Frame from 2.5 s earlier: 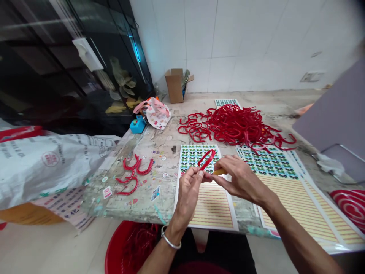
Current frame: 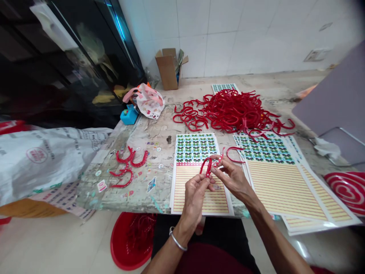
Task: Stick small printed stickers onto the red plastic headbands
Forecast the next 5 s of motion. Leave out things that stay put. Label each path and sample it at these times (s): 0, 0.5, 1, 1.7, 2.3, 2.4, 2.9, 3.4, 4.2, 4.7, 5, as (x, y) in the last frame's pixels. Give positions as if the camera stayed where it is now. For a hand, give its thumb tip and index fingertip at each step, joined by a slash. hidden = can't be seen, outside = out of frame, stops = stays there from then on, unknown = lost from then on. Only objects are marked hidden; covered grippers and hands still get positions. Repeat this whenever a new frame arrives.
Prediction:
red plastic headband: (207, 164) (208, 164) (209, 165) (212, 167) (213, 168) (213, 168) (214, 169) (215, 169) (213, 170) (214, 170) (215, 169)
red dotted sticker strip: (218, 162) (218, 162) (218, 162) (220, 163) (220, 165) (220, 165) (221, 165) (222, 166) (224, 168) (224, 165) (227, 161)
left hand: (211, 177)/(214, 179) (211, 177)/(215, 180) (212, 179)/(215, 182) (212, 178)/(216, 182) (214, 179)/(218, 183) (214, 179)/(218, 182) (215, 179)/(219, 183) (216, 179)/(219, 182) (214, 178)/(217, 185) stops
right hand: (214, 169)/(213, 171) (215, 170)/(212, 170) (215, 171)/(213, 171) (216, 170)/(212, 167) (216, 172)/(215, 173) (216, 172)/(216, 174) (216, 172)/(215, 173) (216, 172)/(215, 173) (220, 172)/(215, 167) (221, 168)/(217, 166) (224, 164)/(220, 164)

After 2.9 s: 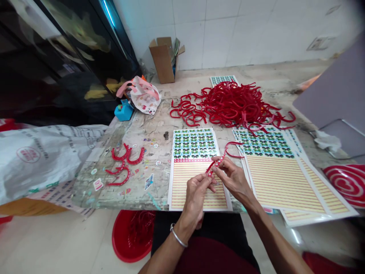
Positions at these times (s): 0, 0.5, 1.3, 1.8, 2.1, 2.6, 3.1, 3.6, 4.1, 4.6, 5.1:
red plastic headband: (212, 165) (213, 166) (210, 167) (212, 167) (213, 166) (213, 168) (214, 170) (215, 175) (218, 178) (217, 172) (217, 176)
red dotted sticker strip: (219, 161) (221, 162) (222, 165) (223, 161) (225, 157) (225, 156) (226, 159) (218, 174) (221, 173) (219, 171) (218, 175)
left hand: (213, 176)/(217, 180) (214, 176)/(217, 179) (212, 175)/(215, 182) (212, 176)/(215, 183) (212, 176)/(215, 183) (217, 175)/(221, 181) (219, 179)/(222, 184) (220, 180)/(224, 185) (221, 186)/(226, 187) (218, 186)/(225, 188) (217, 189)/(222, 182)
right hand: (215, 169)/(213, 169) (215, 169)/(213, 169) (218, 168)/(213, 163) (219, 164)/(215, 162) (222, 161)/(218, 160) (216, 172)/(212, 171) (220, 168)/(217, 169) (219, 174)/(215, 173) (220, 174)/(214, 172) (217, 179)/(215, 160) (214, 182)/(212, 163)

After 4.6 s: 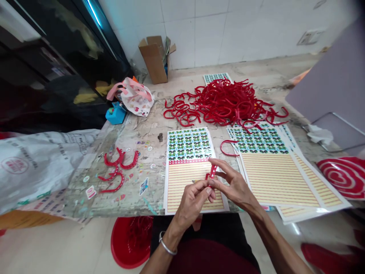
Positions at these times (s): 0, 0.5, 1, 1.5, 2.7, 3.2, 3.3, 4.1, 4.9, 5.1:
red plastic headband: (212, 173) (212, 177) (210, 181) (137, 158) (136, 178) stops
red plastic headband: (223, 148) (223, 148) (223, 148) (227, 144) (162, 153) (159, 151) (159, 150) (160, 150) stops
yellow-handled craft knife: (197, 181) (197, 181) (197, 181) (197, 181) (196, 178) hidden hidden hidden (171, 161) (172, 160)
red dotted sticker strip: (213, 172) (212, 177) (210, 184) hidden hidden hidden hidden hidden hidden hidden
left hand: (212, 188)/(220, 190) (211, 192)/(217, 183) (211, 194)/(218, 186) (149, 173)/(148, 163) (165, 169)/(167, 169) (163, 163)/(165, 164) stops
right hand: (211, 181)/(209, 161) (208, 184)/(206, 165) (214, 175)/(208, 167) (227, 153)/(224, 153) (199, 178)/(196, 180) (175, 160)/(174, 161) (175, 160)/(174, 161) (171, 162)/(171, 164) stops

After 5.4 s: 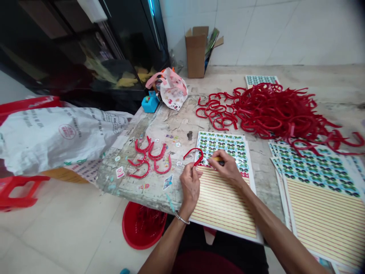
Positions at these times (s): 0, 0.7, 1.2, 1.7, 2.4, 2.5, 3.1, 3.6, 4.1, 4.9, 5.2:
red plastic headband: (196, 151) (244, 154) (273, 164) (263, 156) (262, 170) (259, 173) (255, 182) stops
yellow-handled craft knife: (217, 160) (289, 174) (269, 180) (245, 197) (247, 201) stops
red dotted sticker strip: (225, 169) (285, 203) (260, 189) (276, 182) (276, 190) (294, 191) (267, 182) stops
left hand: (195, 167)/(197, 166) (233, 175)/(234, 175) (261, 184)/(265, 186) (257, 175)/(258, 175) (258, 191)/(257, 189) (257, 193)/(256, 192) (257, 199)/(260, 202) (256, 201)/(260, 204) (256, 200)/(260, 200) (256, 200)/(260, 202) (256, 200)/(260, 203)
right hand: (212, 159)/(215, 160) (292, 183)/(292, 181) (269, 188)/(281, 186) (247, 204)/(249, 199) (276, 194)/(271, 191) (287, 194)/(280, 187) (263, 191)/(254, 182) (257, 190)/(251, 185) (256, 189)/(251, 184) (258, 191)/(256, 193) (257, 191)/(256, 193)

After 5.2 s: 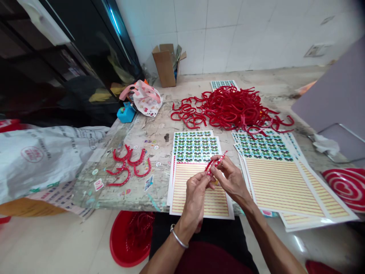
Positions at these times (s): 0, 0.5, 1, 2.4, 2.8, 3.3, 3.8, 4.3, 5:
red plastic headband: (210, 164) (210, 164) (209, 167) (214, 169) (214, 174) (214, 174) (215, 177) (217, 181) (217, 184)
red dotted sticker strip: (219, 161) (220, 161) (234, 164) (231, 156) (229, 163) (224, 162) (224, 166) (224, 170) (219, 180)
left hand: (212, 175)/(215, 177) (211, 173)/(214, 179) (212, 174)/(214, 182) (212, 181)/(217, 186) (219, 179)/(220, 186) (216, 181)/(219, 187) (218, 185)/(221, 188) (220, 187)/(222, 187) (219, 188)/(223, 190)
right hand: (214, 169)/(213, 171) (213, 169)/(210, 167) (216, 170)/(211, 168) (223, 166)/(218, 166) (218, 176)/(213, 175) (217, 172)/(214, 169) (220, 172)/(215, 171) (220, 177)/(215, 176) (220, 179)/(215, 181)

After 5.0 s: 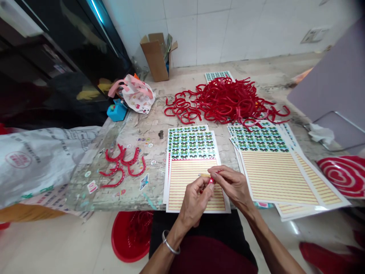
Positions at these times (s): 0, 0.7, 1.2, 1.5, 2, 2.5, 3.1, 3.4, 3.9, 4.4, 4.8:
red plastic headband: (212, 180) (210, 184) (208, 183) (208, 183) (213, 180) (215, 174) (213, 179) (211, 181) (210, 181) (155, 168) (152, 169)
left hand: (214, 185)/(218, 186) (215, 189)/(221, 186) (213, 189)/(217, 180) (213, 186)/(217, 179) (215, 185)/(221, 185) (213, 187)/(218, 189) (213, 193)/(217, 198) (211, 195)/(217, 198) (209, 194)/(214, 198) (155, 170)/(156, 162) (162, 179)/(166, 172)
right hand: (214, 176)/(210, 178) (216, 178)/(208, 175) (217, 181)/(210, 176) (217, 186)/(210, 179) (216, 176)/(211, 175) (214, 176)/(215, 159) (213, 184)/(213, 164) (213, 181)/(211, 166) (215, 168)/(210, 165) (199, 140)/(196, 141) (182, 122)/(181, 123)

